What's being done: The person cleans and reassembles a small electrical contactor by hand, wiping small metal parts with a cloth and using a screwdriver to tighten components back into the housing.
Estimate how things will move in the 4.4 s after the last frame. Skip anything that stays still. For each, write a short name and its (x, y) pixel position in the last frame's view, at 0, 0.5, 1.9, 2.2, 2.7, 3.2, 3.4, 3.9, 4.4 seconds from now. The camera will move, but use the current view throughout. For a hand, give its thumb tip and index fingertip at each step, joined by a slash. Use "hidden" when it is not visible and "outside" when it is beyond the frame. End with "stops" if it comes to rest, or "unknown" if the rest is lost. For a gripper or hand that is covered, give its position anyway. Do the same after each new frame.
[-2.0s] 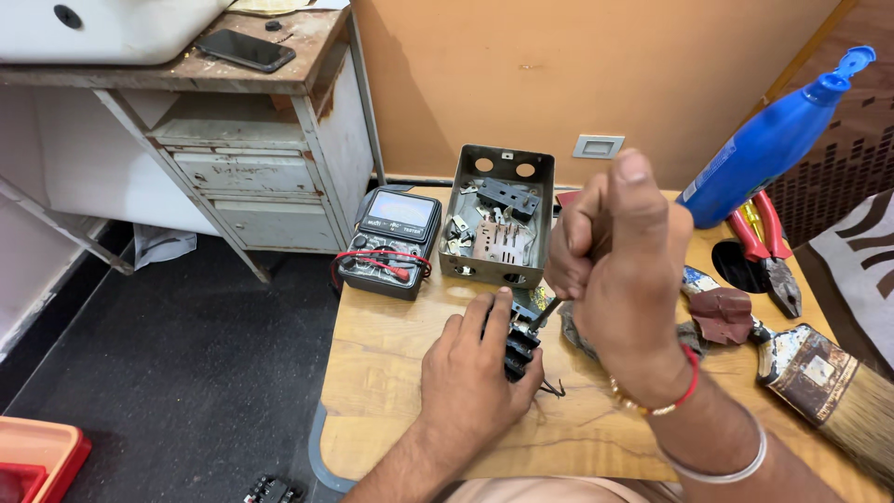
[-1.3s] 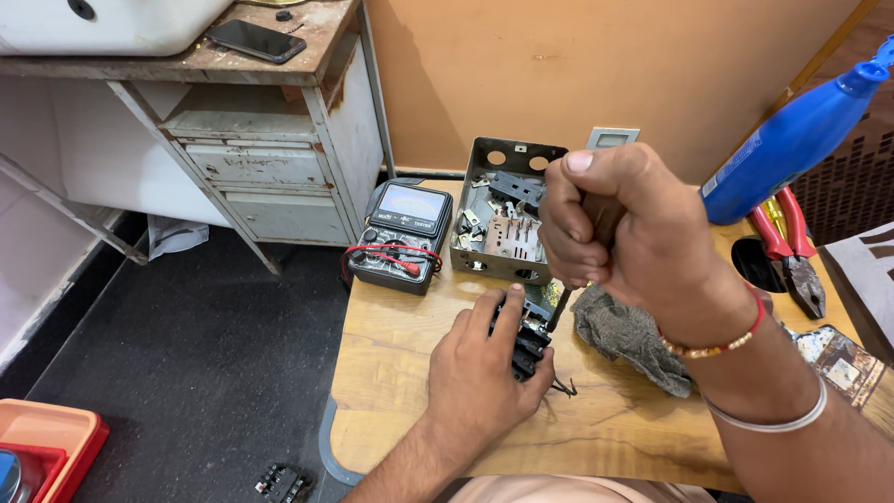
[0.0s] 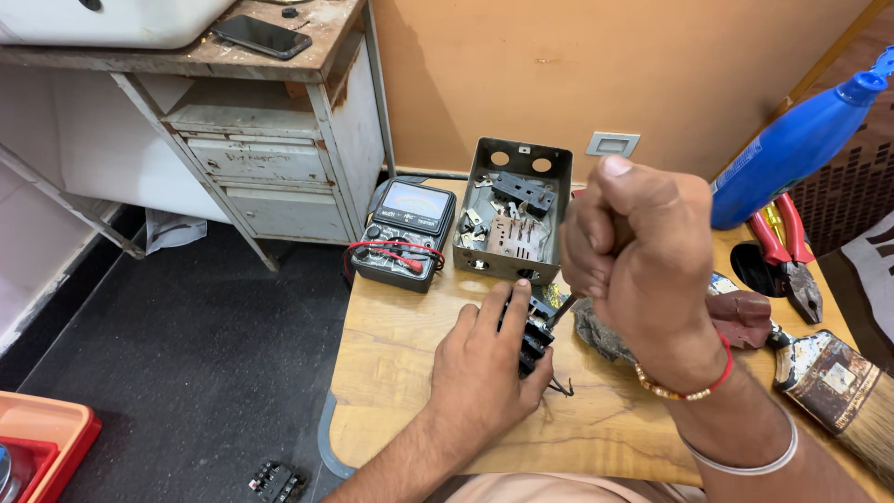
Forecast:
wooden-handled screwdriver: (592, 268) (788, 193) (706, 237) stops
black contactor block: (528, 335) (528, 336) (503, 350) (475, 355) (455, 334) stops
grey cleaning cloth: (603, 330) (603, 330) (647, 332) (641, 331) (645, 332) (657, 327) (773, 334) (638, 428) (610, 430)
small metal contact strip: hidden hidden hidden hidden hidden hidden hidden (665, 323) (626, 324)
left hand: (545, 357)/(519, 282) (545, 357)/(521, 284) (522, 376)/(521, 296) (473, 384)/(513, 310) (476, 203)/(493, 199) (492, 205)/(487, 208) (479, 206)/(483, 205) (660, 333)/(642, 333) (618, 325)/(623, 337)
right hand: (625, 160)/(617, 242) (827, 181)/(804, 175) (641, 375)/(641, 315) (659, 370)/(646, 335) (648, 372)/(652, 345) (673, 357)/(655, 317) (760, 349)/(770, 310) (664, 421)/(657, 379) (670, 365)/(662, 349)

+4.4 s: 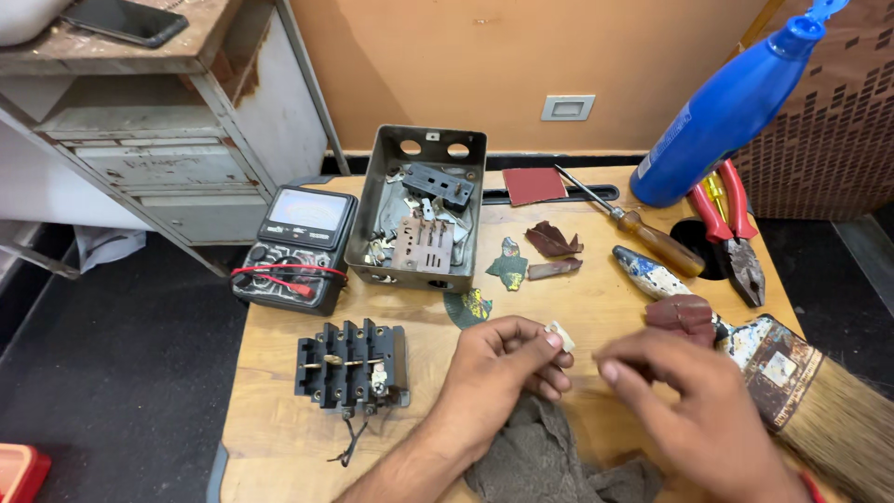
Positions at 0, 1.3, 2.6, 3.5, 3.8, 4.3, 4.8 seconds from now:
grey cleaning cloth: (545, 461) (579, 431) (586, 432) (591, 432) (587, 432) (588, 436) (595, 445)
small metal contact strip: (560, 335) hidden hidden hidden hidden (586, 362) (586, 369)
left hand: (550, 338)/(559, 350) (568, 392)/(553, 353) (566, 360)/(547, 392) (567, 385)/(570, 363) (567, 377)/(564, 357) (570, 379)/(567, 358) (569, 401)/(577, 365)
right hand: (610, 380)/(602, 361) (593, 392)/(571, 382) (602, 394)/(592, 383) (601, 395)/(595, 368) (603, 402)/(607, 384) (600, 389)/(603, 363) (600, 379)/(593, 377)

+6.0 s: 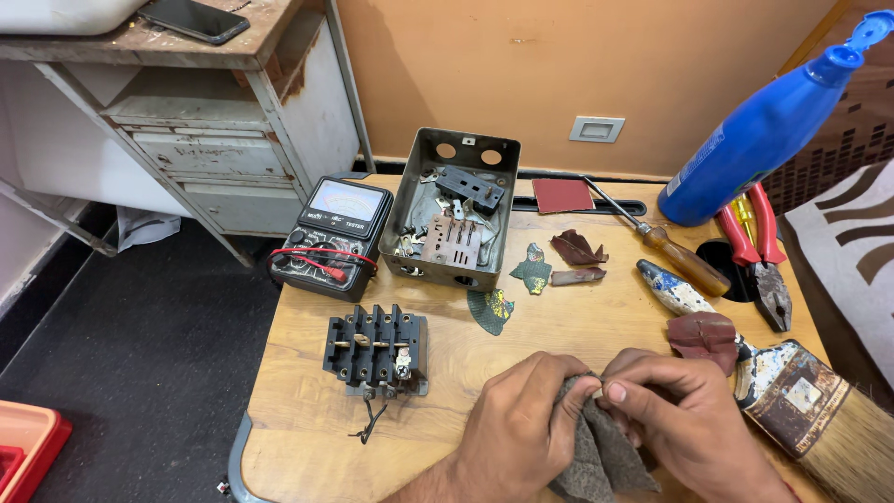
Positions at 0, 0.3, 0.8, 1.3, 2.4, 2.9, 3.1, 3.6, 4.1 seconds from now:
black contactor block: (376, 349) (376, 349) (376, 349) (376, 349) (384, 373) (393, 370) (402, 339) (459, 185) (446, 192)
grey cleaning cloth: (594, 444) (577, 430) (576, 465) (557, 474) (551, 428) (552, 414) stops
small metal contact strip: (601, 391) (615, 379) (627, 363) (595, 370) (371, 326) (422, 217) (440, 178) (480, 91) (489, 117)
left hand: (592, 385)/(577, 374) (555, 376)/(547, 374) (594, 370)/(590, 383) (594, 374)/(589, 397) (378, 343)/(370, 323) (394, 331)/(383, 332) (395, 293)/(377, 301) (474, 94)/(462, 101) (482, 124)/(469, 126)
right hand: (613, 393)/(606, 395) (640, 389)/(637, 386) (653, 358)/(639, 365) (623, 355)/(633, 384) (553, 467)/(526, 429) (565, 444)/(540, 409) (564, 443)/(538, 408) (559, 446)/(537, 411) (556, 448)/(536, 412)

